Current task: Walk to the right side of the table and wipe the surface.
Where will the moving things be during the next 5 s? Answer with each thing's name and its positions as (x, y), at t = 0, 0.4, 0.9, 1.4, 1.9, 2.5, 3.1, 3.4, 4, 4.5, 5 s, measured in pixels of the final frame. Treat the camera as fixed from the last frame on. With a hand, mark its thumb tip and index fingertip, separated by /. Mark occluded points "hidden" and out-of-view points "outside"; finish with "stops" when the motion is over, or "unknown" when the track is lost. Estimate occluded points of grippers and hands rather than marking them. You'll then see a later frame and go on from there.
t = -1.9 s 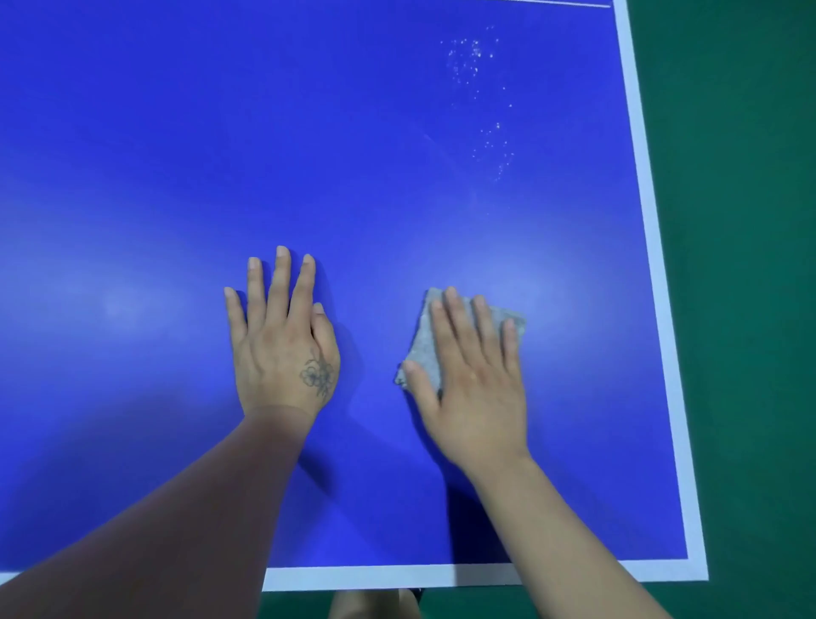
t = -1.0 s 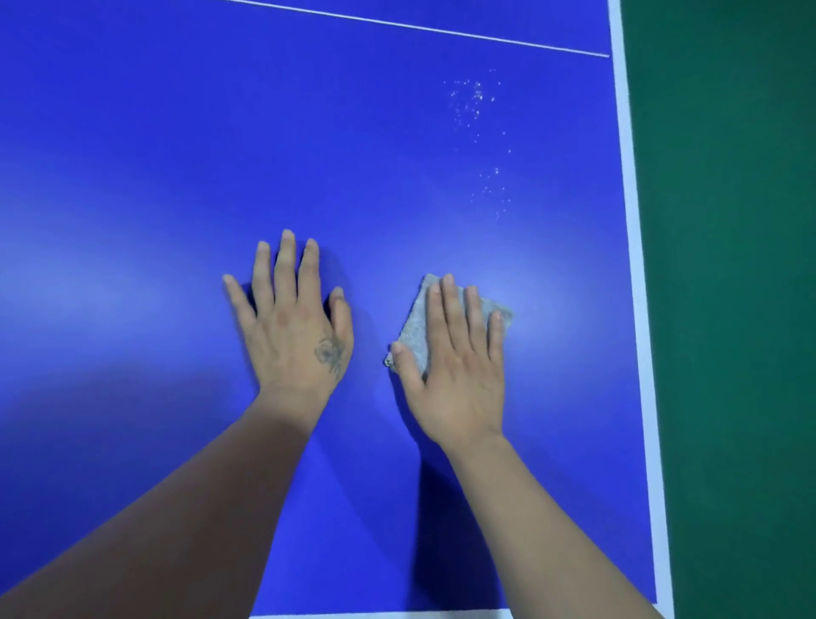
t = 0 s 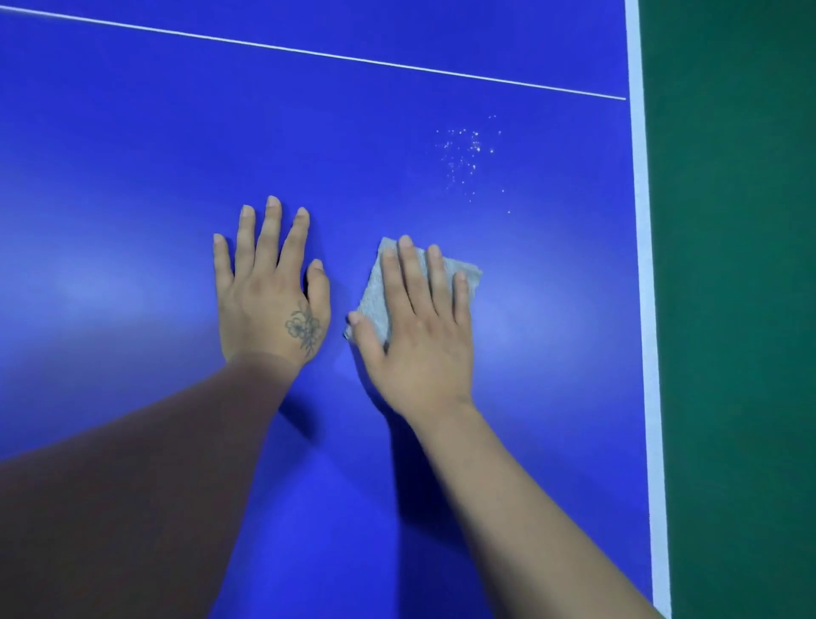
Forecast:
gray cleaning cloth: (413, 295) (514, 249) (420, 241) (517, 141) (388, 201) (359, 133) (551, 233) (538, 153) (593, 181) (491, 127) (613, 159)
left hand: (308, 260)/(290, 210) (308, 258)/(290, 210) (311, 262)/(291, 211) (308, 261)/(289, 210) (306, 262)/(264, 209) (307, 261)/(266, 212) (316, 256)/(270, 208) (417, 221)/(365, 179) stops
right hand: (364, 313)/(403, 250) (467, 244)/(521, 208) (372, 252)/(413, 198) (490, 132)/(520, 98) (353, 213)/(372, 162) (315, 124)/(348, 76) (519, 226)/(555, 192) (504, 139)/(543, 104) (563, 170)/(593, 142) (454, 119)/(484, 75) (583, 145)/(613, 119)

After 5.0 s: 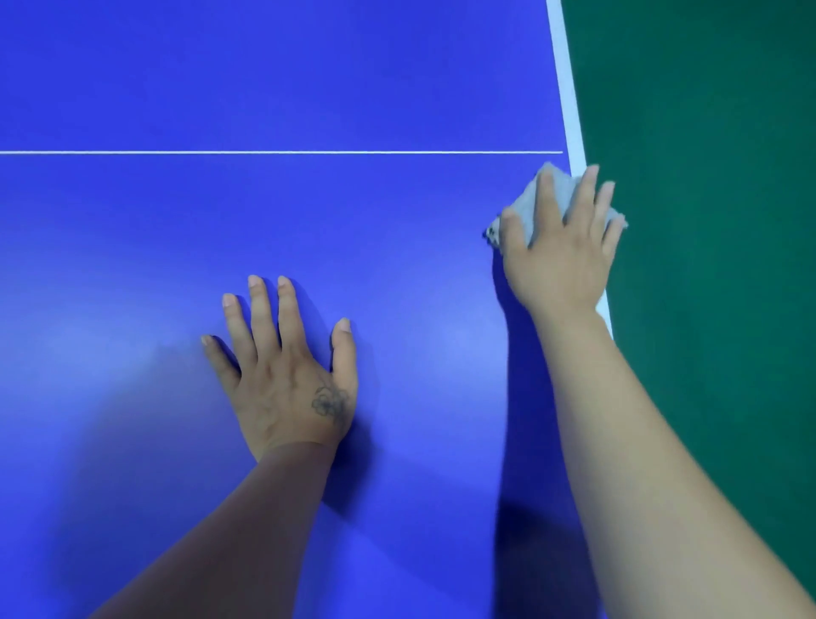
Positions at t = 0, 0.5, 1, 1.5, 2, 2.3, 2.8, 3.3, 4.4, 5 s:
gray cleaning cloth: (555, 223) (456, 259) (568, 286) (533, 420) (510, 424) (502, 617) (584, 471) (501, 564) outside outside
left hand: (336, 327)/(272, 286) (336, 327)/(273, 287) (333, 327)/(272, 287) (335, 330)/(271, 288) (348, 360)/(298, 305) (391, 574)/(357, 499) (409, 613)/(377, 532) (400, 610)/(372, 530) (398, 609)/(370, 535) (405, 616)/(371, 538)
right hand: (516, 214)/(550, 178) (414, 271)/(429, 214) (528, 272)/(570, 231) (483, 424)/(518, 362) (455, 422)/(495, 362) (448, 612)/(485, 541) (538, 457)/(585, 407) (454, 577)/(471, 501) outside/(629, 613) outside

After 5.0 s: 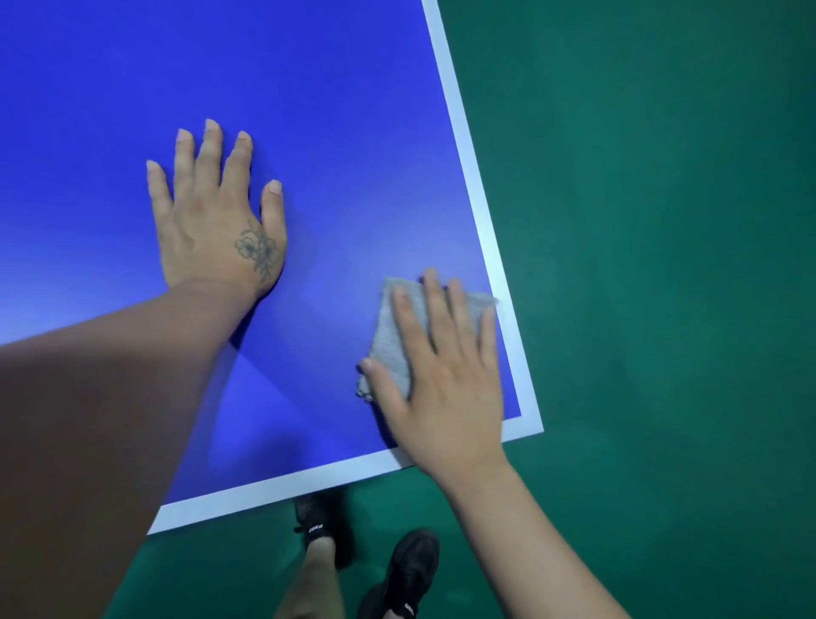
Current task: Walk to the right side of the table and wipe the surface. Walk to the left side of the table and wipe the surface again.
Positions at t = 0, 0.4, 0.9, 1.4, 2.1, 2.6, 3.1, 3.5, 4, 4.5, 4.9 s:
gray cleaning cloth: (427, 342) (443, 278) (471, 388) (403, 350) (481, 379) (465, 432) hidden hidden hidden hidden hidden
left hand: (267, 182)/(230, 133) (269, 185)/(229, 132) (283, 236)/(247, 180) (238, 351)/(206, 285) (236, 355)/(208, 291) (326, 427)/(337, 387) unknown
right hand: (375, 357)/(408, 290) (390, 276)/(437, 224) (424, 394)/(456, 330) (354, 354)/(391, 292) (493, 367)/(503, 317) (500, 426)/(506, 424) unknown

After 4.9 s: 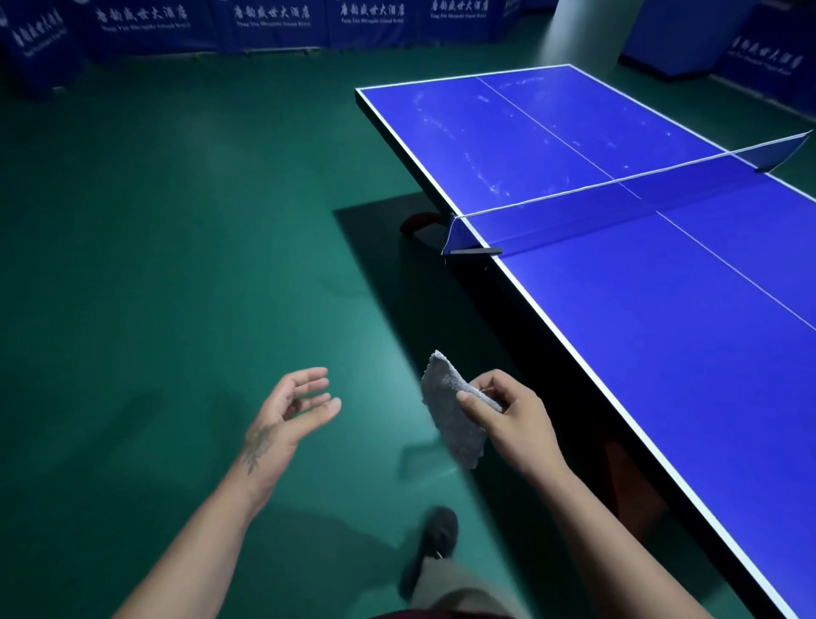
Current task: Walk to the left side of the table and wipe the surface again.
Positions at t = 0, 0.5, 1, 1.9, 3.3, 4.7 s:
gray cleaning cloth: (455, 408) (418, 258) (364, 177) (421, 141) (485, 187) (523, 199)
left hand: (336, 408)/(331, 376) (328, 234)/(322, 229) (294, 170)/(296, 174) (392, 102)/(398, 108) (477, 147)/(480, 149) (528, 181)/(538, 174)
right hand: (464, 398)/(472, 404) (420, 252)/(428, 256) (367, 172)/(372, 176) (426, 137)/(426, 142) (493, 188)/(490, 191) (517, 193)/(534, 197)

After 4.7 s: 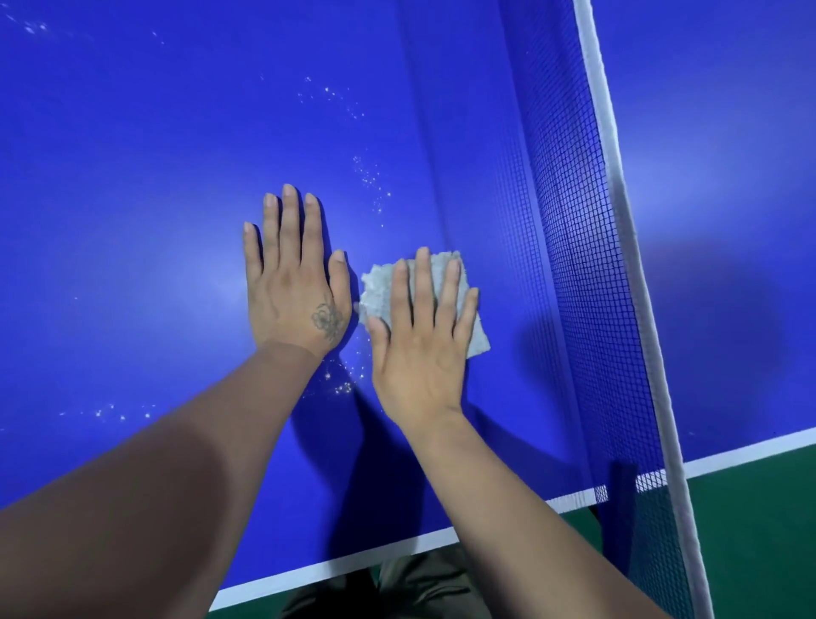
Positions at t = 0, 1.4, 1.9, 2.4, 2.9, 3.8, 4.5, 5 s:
gray cleaning cloth: (421, 306) (474, 182) (389, 150) (410, 25) (415, 81) (281, 64) (279, 66) (291, 94)
left hand: (330, 249)/(299, 197) (292, 169)/(247, 118) (294, 171)/(251, 123) (293, 174)/(250, 125) (295, 180)/(255, 129) (296, 182)/(251, 130) (292, 177)/(249, 132) (333, 39)/(297, 2)
right hand: (383, 313)/(415, 264) (428, 164)/(478, 131) (353, 158)/(368, 105) (361, 5)/outside (379, 78)/(395, 28) (271, 51)/(255, 7) (376, 57)/(397, 7) (379, 61)/(399, 8)

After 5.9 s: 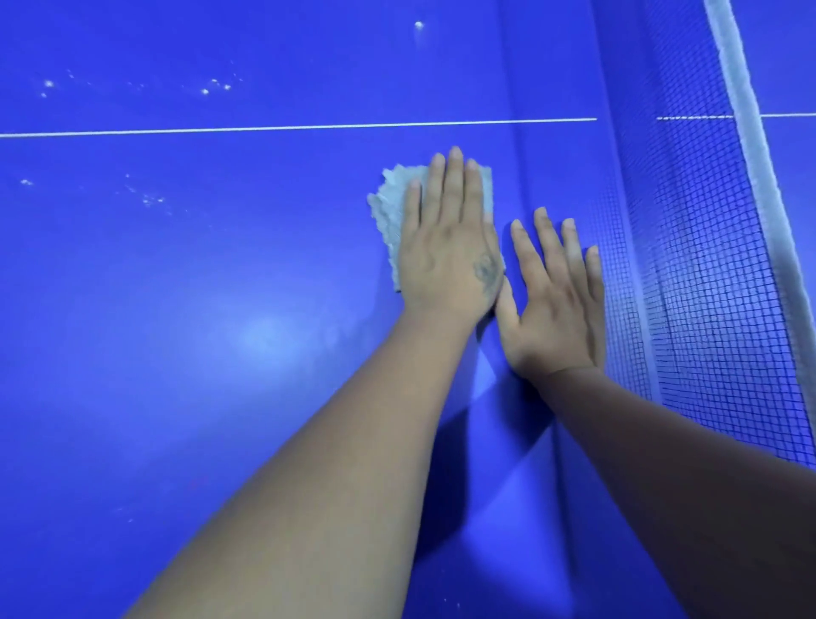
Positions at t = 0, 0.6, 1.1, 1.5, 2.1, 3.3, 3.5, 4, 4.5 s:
gray cleaning cloth: (436, 226) (335, 175) (384, 302) (301, 236) (317, 450) (333, 370) (441, 412) (373, 538) outside
left hand: (482, 214)/(465, 161) (380, 176)/(338, 131) (433, 324)/(411, 266) (359, 239)/(318, 188) (401, 480)/(342, 411) (400, 384)/(359, 330) (510, 451)/(476, 383) (418, 597)/(426, 515) outside
right hand: (505, 276)/(528, 221) (511, 274)/(530, 221) (518, 273)/(529, 221) (517, 275)/(529, 223) (498, 452)/(512, 387) (538, 476)/(533, 417) (570, 477)/(570, 423) (577, 576)/(595, 507) (578, 585)/(599, 510)

